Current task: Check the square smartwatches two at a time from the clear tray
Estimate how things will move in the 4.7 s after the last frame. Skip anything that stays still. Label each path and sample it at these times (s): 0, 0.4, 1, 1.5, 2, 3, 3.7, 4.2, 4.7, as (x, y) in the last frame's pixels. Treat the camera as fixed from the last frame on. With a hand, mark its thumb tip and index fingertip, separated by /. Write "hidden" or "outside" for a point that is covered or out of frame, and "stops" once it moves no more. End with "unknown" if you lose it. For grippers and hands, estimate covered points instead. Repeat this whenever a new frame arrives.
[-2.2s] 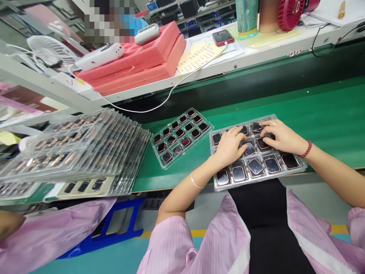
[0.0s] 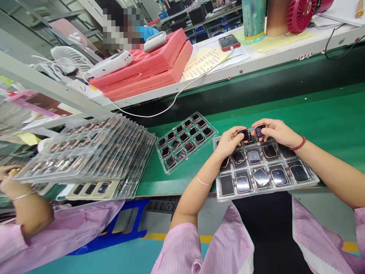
right hand: (257, 132)/(253, 128) (256, 136)/(252, 130) (254, 136)/(253, 133) (254, 137)/(252, 133) (256, 138)/(251, 129) (258, 140)/(249, 132) (256, 131)/(252, 130) (257, 136)/(251, 129) (256, 135)/(252, 133)

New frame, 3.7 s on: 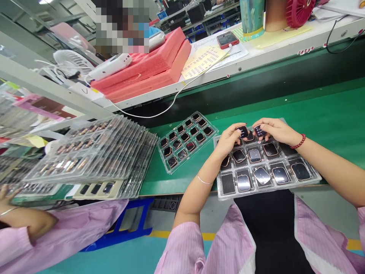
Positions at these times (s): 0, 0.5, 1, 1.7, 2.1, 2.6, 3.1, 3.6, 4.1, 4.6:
left hand: (243, 131)/(246, 126) (245, 135)/(246, 126) (246, 134)/(248, 131) (246, 134)/(247, 130) (246, 136)/(245, 128) (245, 137)/(244, 127) (246, 137)/(244, 128) (245, 137)/(245, 128) (245, 137)/(245, 128) (245, 140)/(245, 127)
right hand: (256, 130)/(252, 129) (257, 134)/(251, 127) (257, 134)/(252, 131) (257, 134)/(252, 130) (259, 136)/(251, 129) stops

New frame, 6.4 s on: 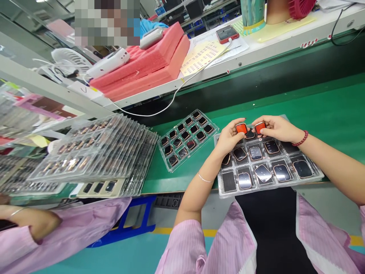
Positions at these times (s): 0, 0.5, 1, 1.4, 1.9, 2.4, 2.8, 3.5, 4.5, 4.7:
left hand: (247, 134)/(246, 120) (248, 132)/(245, 125) (247, 127)/(246, 130) (243, 125)/(246, 126) (247, 132)/(246, 125) (246, 136)/(245, 123) (246, 136)/(246, 121) (246, 131)/(247, 122) (246, 135)/(245, 122) (245, 133)/(244, 125)

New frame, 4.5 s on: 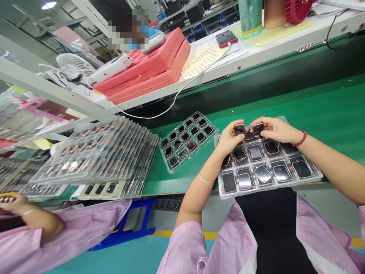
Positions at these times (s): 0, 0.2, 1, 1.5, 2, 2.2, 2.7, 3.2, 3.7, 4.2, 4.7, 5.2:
square smartwatch: (240, 129) (239, 131) (239, 127) (234, 122) (242, 129) (242, 129) (242, 130) stops
square smartwatch: (258, 129) (259, 129) (261, 122) (266, 115) (263, 125) (263, 125) (262, 128) (261, 128) stops
left hand: (246, 136)/(244, 123) (245, 134)/(244, 126) (246, 134)/(242, 118) (229, 117)/(243, 124) (245, 134)/(245, 121) stops
right hand: (259, 135)/(251, 128) (260, 134)/(251, 128) (257, 132)/(252, 116) (267, 107)/(258, 122) (259, 134)/(255, 122) (259, 135)/(255, 125) (258, 137)/(254, 129) stops

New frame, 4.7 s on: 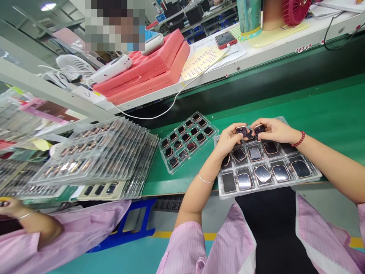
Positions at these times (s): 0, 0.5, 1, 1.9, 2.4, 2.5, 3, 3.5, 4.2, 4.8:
square smartwatch: (241, 132) (241, 132) (241, 132) (242, 131) (237, 126) (241, 132) (275, 209) (242, 129) (240, 128) (227, 131)
square smartwatch: (259, 130) (259, 131) (259, 131) (260, 131) (261, 130) (260, 130) (267, 121) hidden (256, 123) (274, 119)
left hand: (244, 135)/(246, 126) (244, 135)/(246, 126) (244, 136)/(246, 126) (243, 135)/(246, 124) (241, 139)/(240, 122) (245, 147)/(246, 126) (265, 224)/(283, 175) (247, 135)/(245, 124) (243, 135)/(244, 122) unknown
right hand: (257, 137)/(252, 130) (257, 135)/(251, 130) (257, 136)/(251, 131) (258, 138)/(252, 131) (258, 137)/(253, 131) (258, 137)/(253, 131) (271, 113)/(258, 113) unknown

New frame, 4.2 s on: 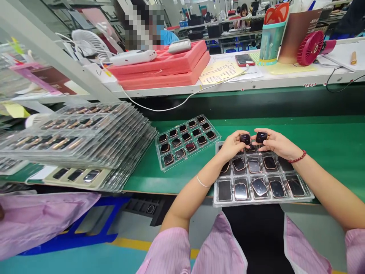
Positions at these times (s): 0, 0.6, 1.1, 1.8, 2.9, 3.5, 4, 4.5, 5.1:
square smartwatch: (245, 139) (237, 140) (225, 140) (241, 138) (245, 138) stops
square smartwatch: (261, 138) (280, 138) (306, 138) (261, 137) (262, 136) (264, 136) (261, 136) stops

